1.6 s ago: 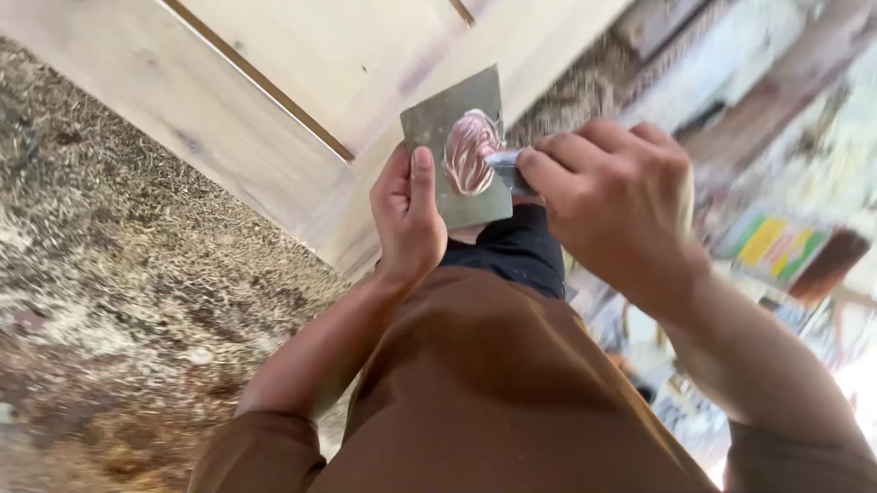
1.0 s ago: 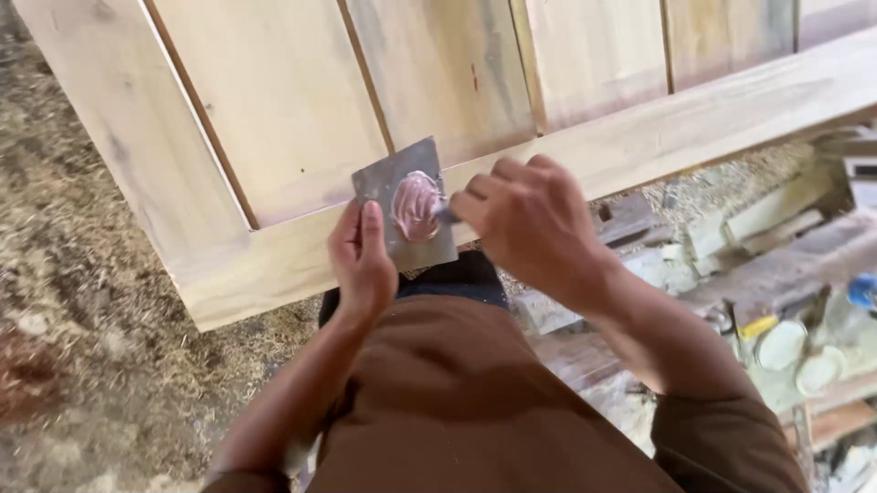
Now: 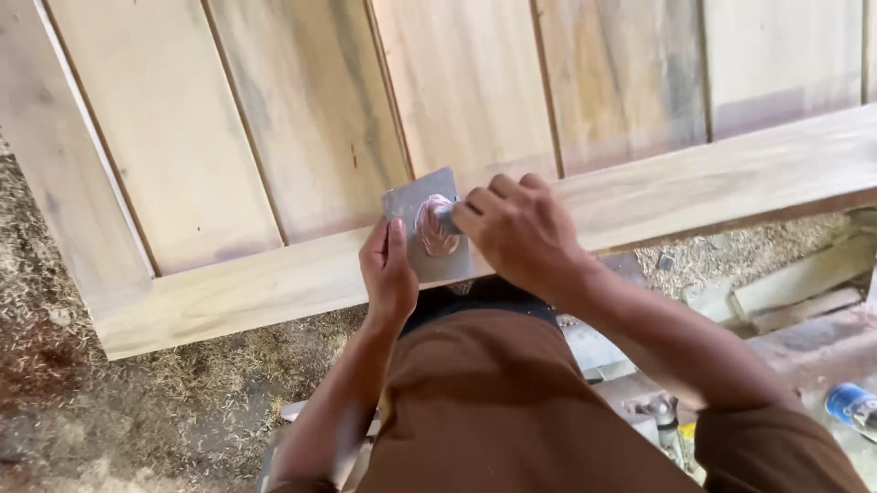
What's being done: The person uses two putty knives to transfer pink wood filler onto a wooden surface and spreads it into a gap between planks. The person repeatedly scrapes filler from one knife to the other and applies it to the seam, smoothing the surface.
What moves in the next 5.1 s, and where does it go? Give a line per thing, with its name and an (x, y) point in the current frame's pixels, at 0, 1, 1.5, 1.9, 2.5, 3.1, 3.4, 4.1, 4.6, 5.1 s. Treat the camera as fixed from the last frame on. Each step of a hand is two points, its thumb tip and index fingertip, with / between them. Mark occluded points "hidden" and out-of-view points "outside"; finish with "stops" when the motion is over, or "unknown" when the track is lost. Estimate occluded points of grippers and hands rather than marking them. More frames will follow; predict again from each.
wide gray metal putty knife: (426, 226) (441, 194) (429, 203) (442, 195) (446, 181) (468, 177) (482, 193) (464, 195) (436, 159) (424, 163)
dark blue-gray steel putty knife: (449, 218) (460, 210) (468, 205) (464, 210) (491, 186) (573, 123) (576, 125) (543, 127) (529, 214) (523, 224)
lump of pink wood filler: (436, 225) (448, 190) (443, 200) (452, 194) (455, 177) (481, 176) (492, 196) (477, 192) (445, 157) (433, 157)
left hand: (395, 221)/(413, 207) (404, 199)/(429, 206) (392, 207)/(419, 194) (412, 202)/(432, 194) (406, 188)/(424, 172) (426, 181)/(439, 156) (440, 189)/(454, 166) (425, 182)/(442, 162) (396, 171)/(406, 151) (387, 180)/(394, 157)
right hand: (476, 219)/(468, 216) (489, 194)/(492, 201) (484, 173)/(497, 177) (496, 188)/(499, 196) (520, 162)/(504, 181) (557, 158)/(561, 153) (576, 111)/(563, 67) (539, 129)/(551, 93) (529, 234)/(549, 228) (525, 260)/(538, 250)

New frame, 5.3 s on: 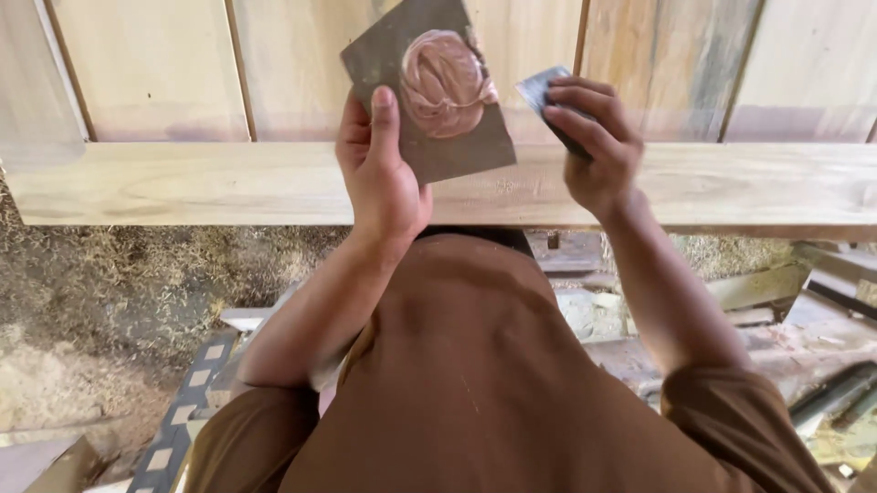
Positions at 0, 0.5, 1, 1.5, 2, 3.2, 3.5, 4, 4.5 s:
wide gray metal putty knife: (429, 90) (428, 78) (472, 121) (483, 181) (491, 181) (465, 155) (455, 138) (443, 115) (474, 122)
dark blue-gray steel putty knife: (556, 110) (532, 152) (526, 119) (554, 131) (602, 137) (608, 149) (592, 163) (555, 216) (609, 129)
lump of pink wood filler: (444, 84) (448, 78) (491, 95) (511, 161) (516, 180) (494, 148) (485, 131) (468, 94) (505, 109)
left hand: (378, 96)/(395, 72) (397, 102)/(405, 68) (448, 126)/(461, 130) (458, 155)/(474, 142) (462, 154)/(481, 141) (423, 140)/(445, 118) (417, 130)/(429, 103) (399, 127)/(405, 102) (428, 126)/(436, 94)
right hand: (561, 120)/(559, 113) (509, 193)/(503, 164) (493, 137)/(497, 124) (542, 127)/(574, 72) (606, 113)/(623, 78) (609, 157)/(625, 132) (586, 168)/(591, 162) (540, 259)/(556, 237) (608, 129)/(610, 125)

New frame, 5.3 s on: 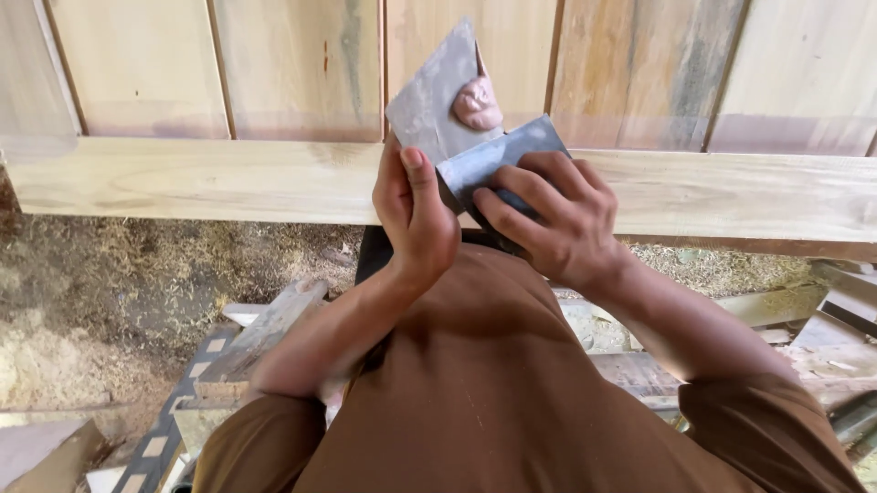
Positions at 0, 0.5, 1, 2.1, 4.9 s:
wide gray metal putty knife: (445, 107) (476, 186) (491, 182) (442, 100) outside
dark blue-gray steel putty knife: (504, 171) (586, 92) (562, 143) (661, 86) hidden
lump of pink wood filler: (477, 104) (566, 57) (519, 155) (470, 74) outside
left hand: (409, 149)/(424, 113) (447, 187)/(447, 204) (476, 171)/(482, 131) (422, 97)/(424, 51) outside
right hand: (496, 214)/(481, 196) (570, 91)/(589, 82) (552, 132)/(572, 89) (682, 57)/(701, 23) unknown

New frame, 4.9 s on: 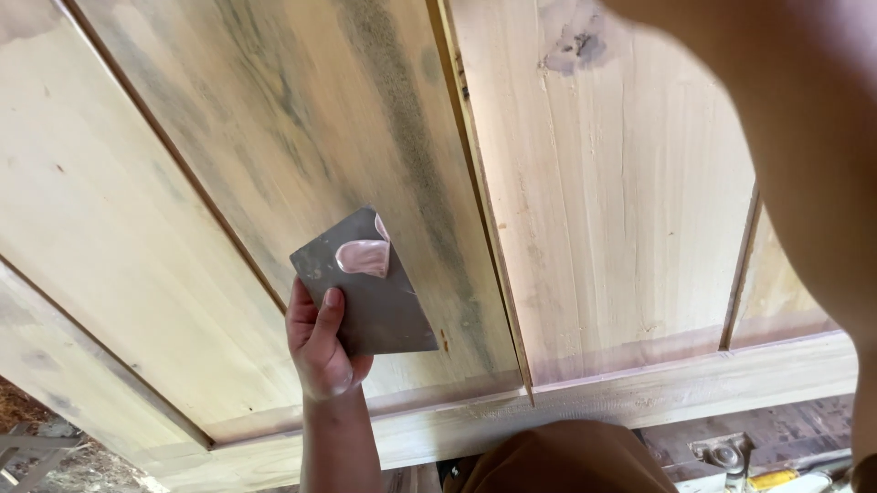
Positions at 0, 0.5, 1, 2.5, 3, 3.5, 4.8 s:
wide gray metal putty knife: (364, 285) (378, 285) (396, 264) (395, 263) (366, 261) (375, 249) (440, 234)
lump of pink wood filler: (363, 257) (379, 260) (385, 232) (382, 230) (352, 231) (364, 217) (430, 195)
left hand: (331, 293)/(328, 258) (344, 292)/(344, 260) (360, 279)/(345, 235) (363, 291)/(347, 260) (336, 287)/(319, 257) (341, 279)/(329, 242) (382, 268)/(376, 226)

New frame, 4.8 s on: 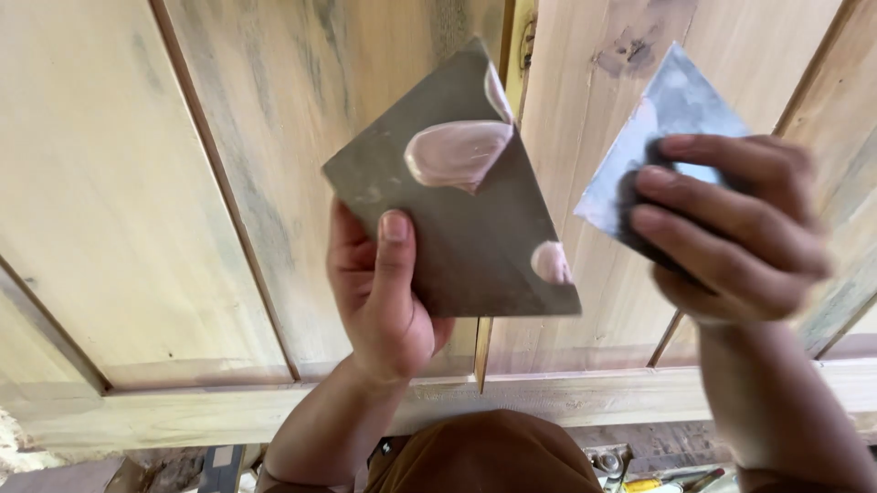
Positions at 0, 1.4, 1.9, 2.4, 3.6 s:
wide gray metal putty knife: (458, 196) (293, 192) (309, 187) (402, 172) (465, 185)
dark blue-gray steel putty knife: (669, 162) hidden hidden (653, 142) (618, 197)
lump of pink wood filler: (458, 153) (261, 153) (280, 149) (406, 130) (454, 132)
left hand: (390, 217)/(391, 172) (244, 216)/(232, 180) (262, 211)/(247, 176) (344, 194)/(349, 161) (394, 203)/(405, 169)

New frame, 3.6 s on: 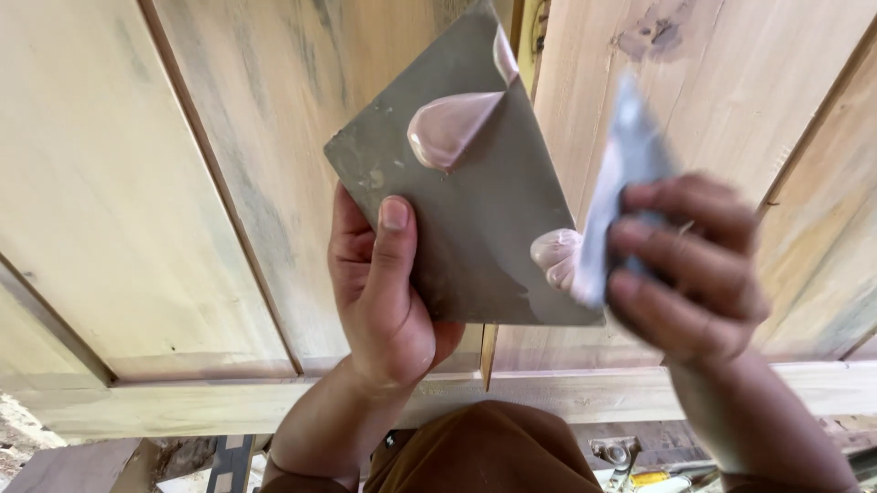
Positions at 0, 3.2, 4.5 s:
wide gray metal putty knife: (463, 185) (388, 108) (463, 75)
dark blue-gray steel putty knife: (630, 199) (672, 14) (713, 181)
lump of pink wood filler: (451, 127) (342, 52) (485, 3)
left hand: (386, 206)/(399, 167) (324, 139)/(323, 105) (400, 115)/(405, 65)
right hand: (573, 269)/(613, 264) (690, 129)/(686, 106) (700, 253)/(639, 189)

